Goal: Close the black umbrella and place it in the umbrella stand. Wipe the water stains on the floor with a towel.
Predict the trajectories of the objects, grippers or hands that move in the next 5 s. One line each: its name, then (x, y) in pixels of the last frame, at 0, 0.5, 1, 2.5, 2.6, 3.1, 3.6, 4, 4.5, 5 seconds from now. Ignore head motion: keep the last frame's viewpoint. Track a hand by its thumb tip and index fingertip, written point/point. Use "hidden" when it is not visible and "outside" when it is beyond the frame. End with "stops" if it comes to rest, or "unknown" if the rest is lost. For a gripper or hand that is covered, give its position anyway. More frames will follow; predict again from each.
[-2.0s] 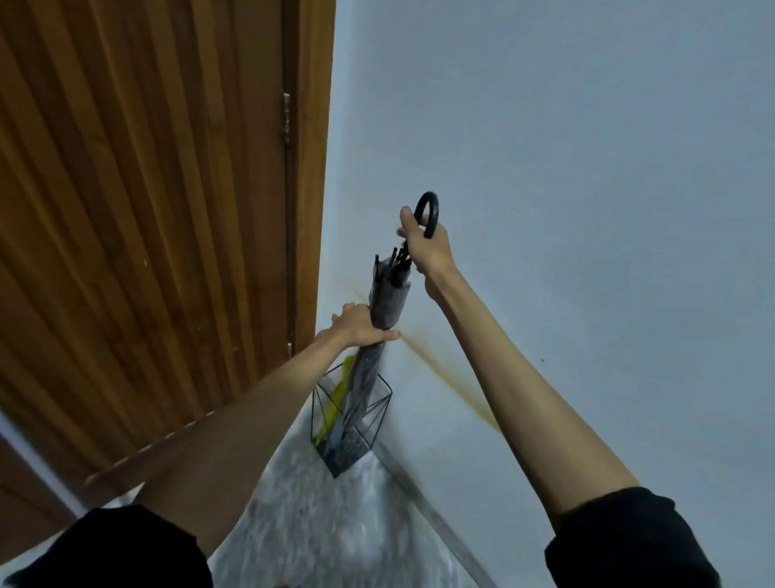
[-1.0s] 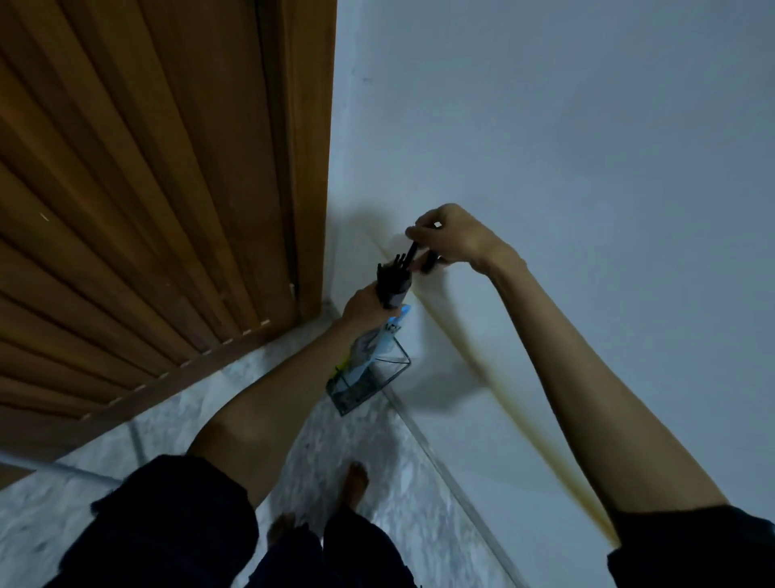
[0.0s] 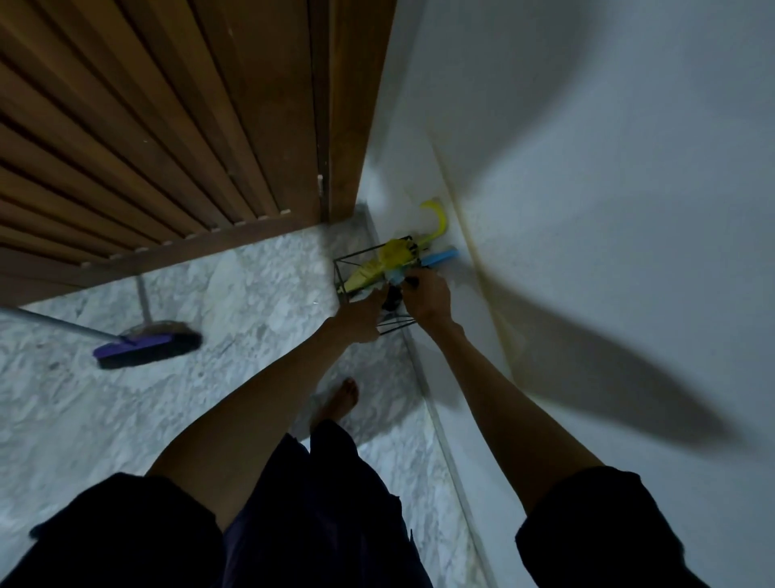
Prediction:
black umbrella: (392, 298) (396, 293) (391, 292) (359, 345) stops
left hand: (368, 330)/(382, 279) (367, 327)/(369, 291) (379, 312)/(386, 271) outside unknown
right hand: (409, 285)/(407, 291) (421, 269)/(417, 268) (415, 270)/(414, 269) outside unknown

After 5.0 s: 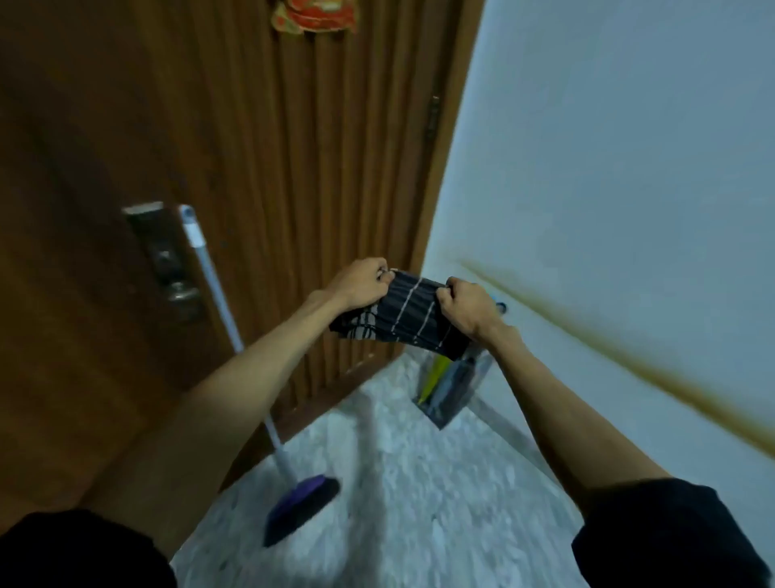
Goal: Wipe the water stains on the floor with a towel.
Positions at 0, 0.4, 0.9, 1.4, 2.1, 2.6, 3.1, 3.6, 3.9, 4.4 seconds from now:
dark plaid towel: (406, 313) (636, 409) (643, 453) (541, 449) (479, 447) (474, 433) (469, 428) (460, 422) (464, 427) (502, 454)
left hand: (391, 272)/(383, 285) (640, 369)/(619, 376) (650, 413)/(633, 419) (536, 424)/(531, 426) (476, 432)/(471, 435) (468, 423)/(460, 413) (466, 435)/(466, 432) (464, 434)/(461, 421) (468, 441)/(464, 428) (497, 465)/(491, 455)
right hand: (441, 287)/(448, 302) (704, 399)/(714, 426) (702, 446)/(708, 470) (571, 438)/(573, 451) (499, 441)/(500, 443) (489, 434)/(489, 432) (477, 430)/(478, 427) (466, 423)/(465, 411) (471, 429)/(469, 418) (510, 460)/(511, 449)

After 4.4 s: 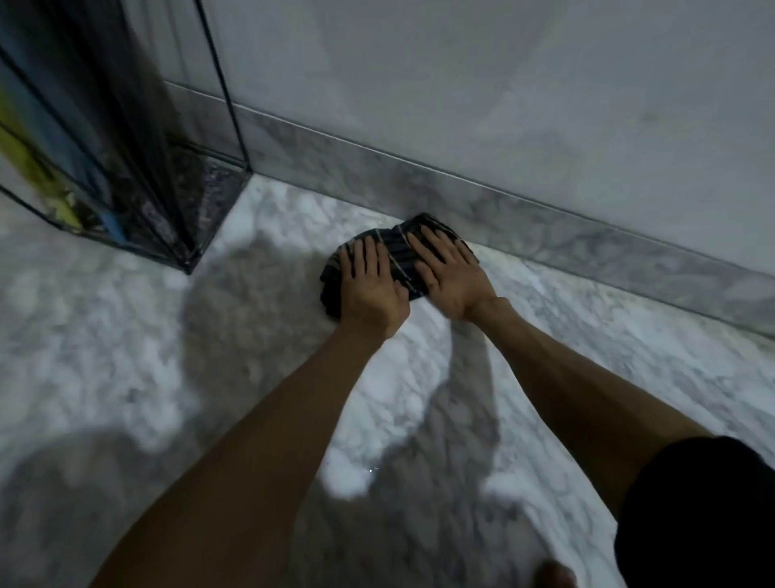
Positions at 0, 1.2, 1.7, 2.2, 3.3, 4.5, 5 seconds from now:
dark plaid towel: (397, 257) (525, 307) (691, 356) outside outside outside (590, 380)
left hand: (392, 292)/(372, 272) (533, 334)/(504, 297) (692, 384)/(672, 340) outside outside outside (569, 375)/(582, 335)
right hand: (422, 262)/(413, 234) (547, 313)/(540, 280) (717, 369)/(710, 336) outside outside outside (599, 390)/(633, 374)

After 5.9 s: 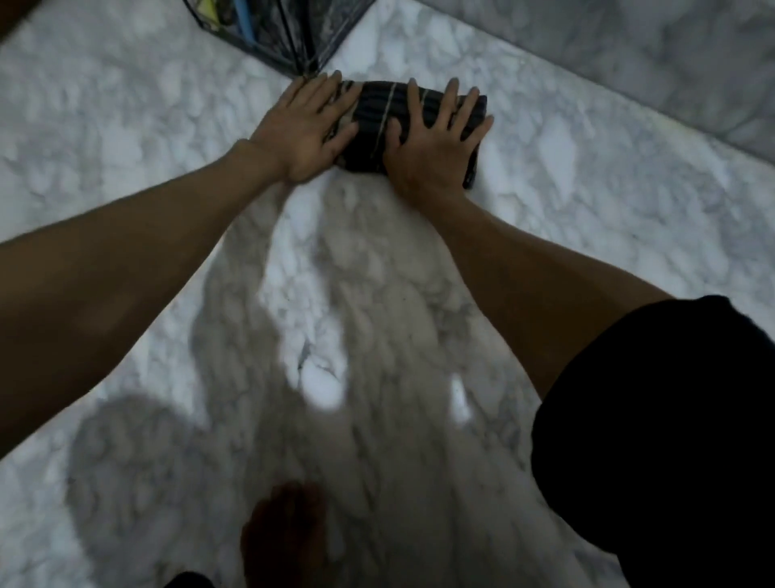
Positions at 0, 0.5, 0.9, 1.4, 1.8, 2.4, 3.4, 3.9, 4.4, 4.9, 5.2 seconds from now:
dark plaid towel: (385, 125) (327, 163) (342, 266) (361, 302) (358, 304) (397, 347) outside outside outside outside (614, 484)
left hand: (352, 128)/(351, 85) (304, 175)/(281, 138) (320, 287)/(284, 249) (356, 320)/(301, 280) (354, 323)/(303, 285) (398, 370)/(344, 333) outside outside outside outside (593, 501)/(607, 429)
right hand: (397, 125)/(418, 88) (348, 155)/(348, 112) (362, 260)/(354, 216) (393, 299)/(382, 250) (388, 298)/(380, 250) (430, 345)/(421, 294) outside outside outside outside (638, 509)/(677, 455)

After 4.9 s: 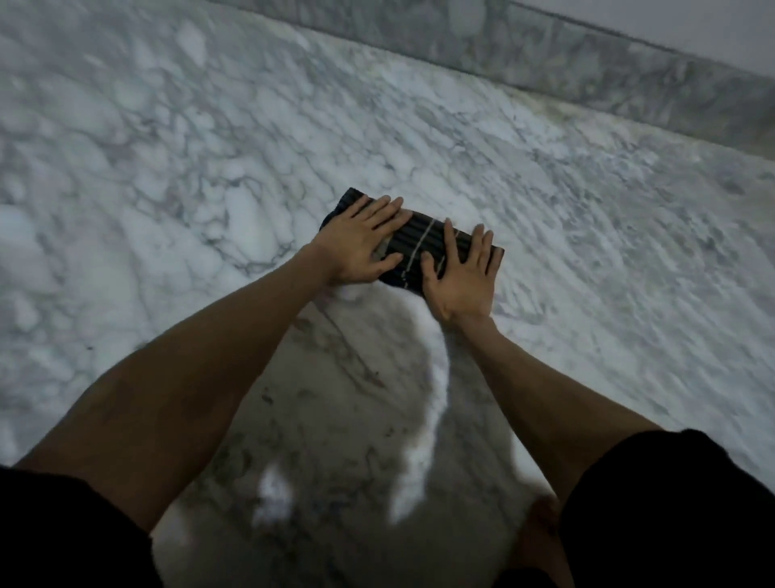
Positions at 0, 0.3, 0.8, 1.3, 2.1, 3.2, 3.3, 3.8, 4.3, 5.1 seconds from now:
dark plaid towel: (414, 245) (249, 217) (12, 195) outside outside hidden hidden hidden hidden hidden
left hand: (399, 255)/(405, 210) (233, 229)/(229, 180) outside outside outside unknown
right hand: (427, 254)/(452, 223) (263, 223)/(281, 185) (28, 213)/(40, 169) outside outside unknown

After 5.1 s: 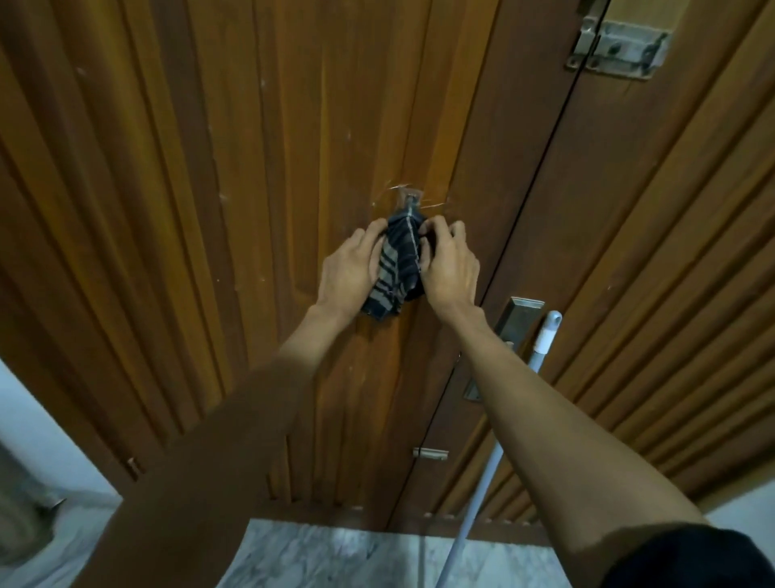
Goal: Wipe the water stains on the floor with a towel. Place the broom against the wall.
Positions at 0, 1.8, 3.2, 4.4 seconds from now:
dark plaid towel: (400, 261) (382, 257) hidden hidden
broom with purple head: (489, 470) (494, 466) outside hidden
left hand: (382, 239)/(382, 220) (515, 434)/(506, 438) outside unknown
right hand: (426, 237)/(427, 232) (537, 375)/(548, 384) outside unknown

